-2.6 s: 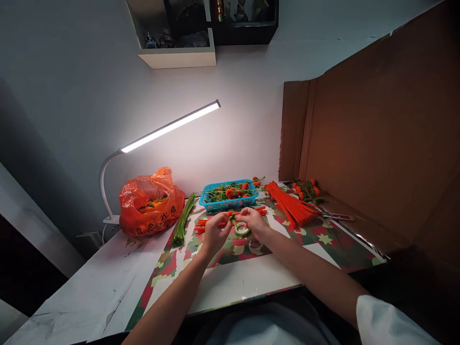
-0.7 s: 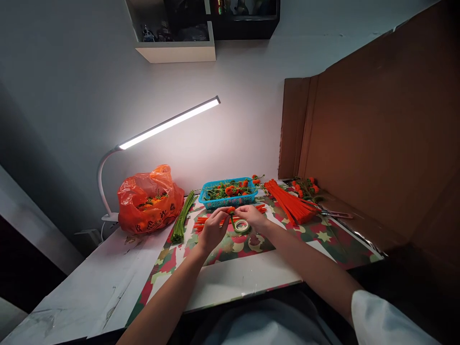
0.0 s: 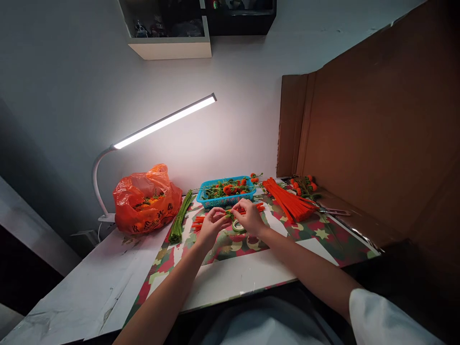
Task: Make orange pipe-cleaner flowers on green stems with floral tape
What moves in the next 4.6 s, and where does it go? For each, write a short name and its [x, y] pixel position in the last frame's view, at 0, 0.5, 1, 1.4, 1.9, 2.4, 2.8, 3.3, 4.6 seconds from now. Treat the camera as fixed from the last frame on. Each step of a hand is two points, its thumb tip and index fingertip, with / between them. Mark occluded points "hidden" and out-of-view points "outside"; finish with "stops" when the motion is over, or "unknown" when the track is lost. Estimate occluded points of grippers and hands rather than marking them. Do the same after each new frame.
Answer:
orange pipe-cleaner flower on green stem: [229, 214] [231, 216] [230, 217] [232, 217] [231, 219] [234, 220] [230, 216] [231, 223] [231, 222]
left hand: [229, 215]/[224, 212] [231, 216]/[229, 216] [231, 218]/[232, 217] [233, 219]/[234, 223] [231, 224]/[234, 222] [232, 222]/[235, 221] [230, 219]/[230, 223] [232, 227]/[231, 232] [233, 222]/[231, 229]
right hand: [233, 209]/[233, 212] [233, 221]/[224, 206] [230, 219]/[235, 222] [233, 216]/[235, 223] [231, 218]/[236, 226] [231, 219]/[236, 223] [233, 219]/[233, 223] [232, 226]/[232, 229] [231, 222]/[236, 225]

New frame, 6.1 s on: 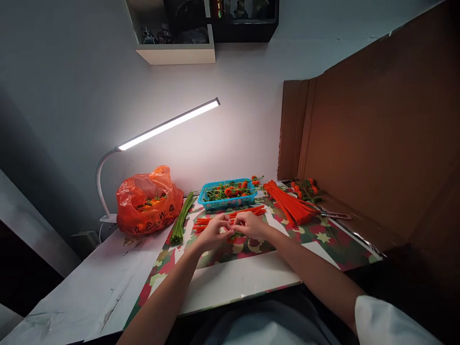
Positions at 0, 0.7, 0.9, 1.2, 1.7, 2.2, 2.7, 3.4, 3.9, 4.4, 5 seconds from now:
orange pipe-cleaner flower on green stem: [231, 225] [234, 224] [236, 224] [234, 217] [234, 219] [234, 217] [234, 218] [233, 215] [234, 217] stops
left hand: [236, 232]/[231, 237] [233, 229]/[234, 234] [235, 230]/[236, 236] [235, 222]/[233, 227] [239, 227]/[235, 231] [233, 226]/[237, 213] [233, 224]/[235, 218] stops
right hand: [233, 228]/[236, 232] [236, 225]/[239, 230] [236, 226]/[241, 232] [234, 214]/[233, 217] [230, 221]/[234, 225] [236, 210]/[238, 215] [236, 212]/[236, 216] [235, 215]/[236, 214] [234, 216]/[236, 214] [234, 219]/[232, 216] [235, 218]/[237, 220]

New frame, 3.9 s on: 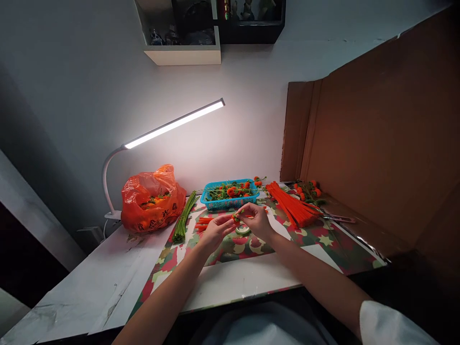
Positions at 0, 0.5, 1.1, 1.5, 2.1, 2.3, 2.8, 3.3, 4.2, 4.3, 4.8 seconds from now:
right hand: [236, 216]/[238, 215] [236, 219]/[234, 216] [237, 218]/[239, 220] [237, 221]/[240, 227] [236, 218]/[239, 225] [236, 220]/[238, 226] [237, 215]/[238, 222] [236, 220]/[240, 227] stops

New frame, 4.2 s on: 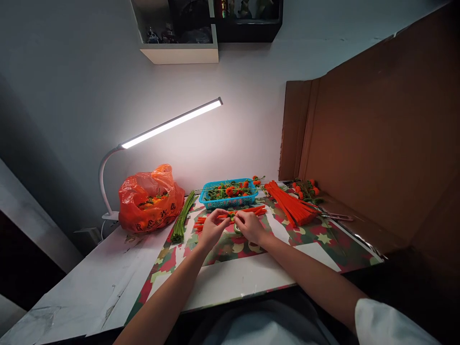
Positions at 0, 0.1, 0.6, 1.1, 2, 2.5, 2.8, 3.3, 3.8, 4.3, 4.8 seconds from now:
orange pipe-cleaner flower on green stem: [231, 218] [231, 219] [231, 219] [216, 215] [227, 220] [228, 222] [226, 221] [226, 221] [230, 222] [220, 216] [221, 217]
roll of green floral tape: hidden hidden hidden [236, 234] [236, 230] [236, 227] [236, 230] [237, 230] [237, 227] [236, 229] [258, 222]
left hand: [231, 218]/[230, 215] [232, 221]/[233, 216] [232, 219]/[232, 220] [218, 213]/[216, 214] [227, 220]/[225, 219] [232, 223]/[230, 225] [231, 220]/[227, 228] [229, 220]/[226, 224] [229, 225]/[230, 222] [221, 216]/[220, 215] [222, 218]/[220, 216]
right hand: [235, 218]/[238, 225] [235, 220]/[239, 227] [235, 221]/[238, 228] [229, 238]/[232, 234] [232, 228]/[231, 230] [233, 223]/[232, 224] [241, 230]/[234, 228] [236, 240]/[236, 239] [234, 220]/[236, 222] [241, 226]/[235, 229] [262, 232]/[252, 220]

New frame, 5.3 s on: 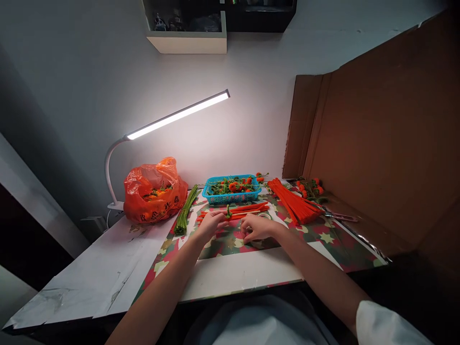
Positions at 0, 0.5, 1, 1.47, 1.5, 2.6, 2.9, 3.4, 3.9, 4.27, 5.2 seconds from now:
orange pipe-cleaner flower on green stem: [228, 214] [233, 219] [236, 220] [238, 219] [238, 219] [236, 217] stops
left hand: [228, 216]/[227, 213] [234, 224]/[234, 219] [239, 227]/[238, 218] [240, 225]/[241, 218] [240, 224]/[241, 218] [238, 220]/[237, 220] [239, 222]/[236, 223] [238, 223]/[236, 224] [238, 221]/[234, 224] [237, 223]/[234, 225] [237, 223]/[230, 219]
right hand: [245, 243]/[246, 241] [241, 233]/[242, 232] [237, 220]/[238, 220] [238, 221]/[238, 218] [238, 221]/[238, 218] [239, 220]/[236, 220] [239, 220]/[236, 220] [240, 220]/[240, 222] [237, 222]/[235, 218] [236, 221]/[237, 223] [235, 223]/[233, 224]

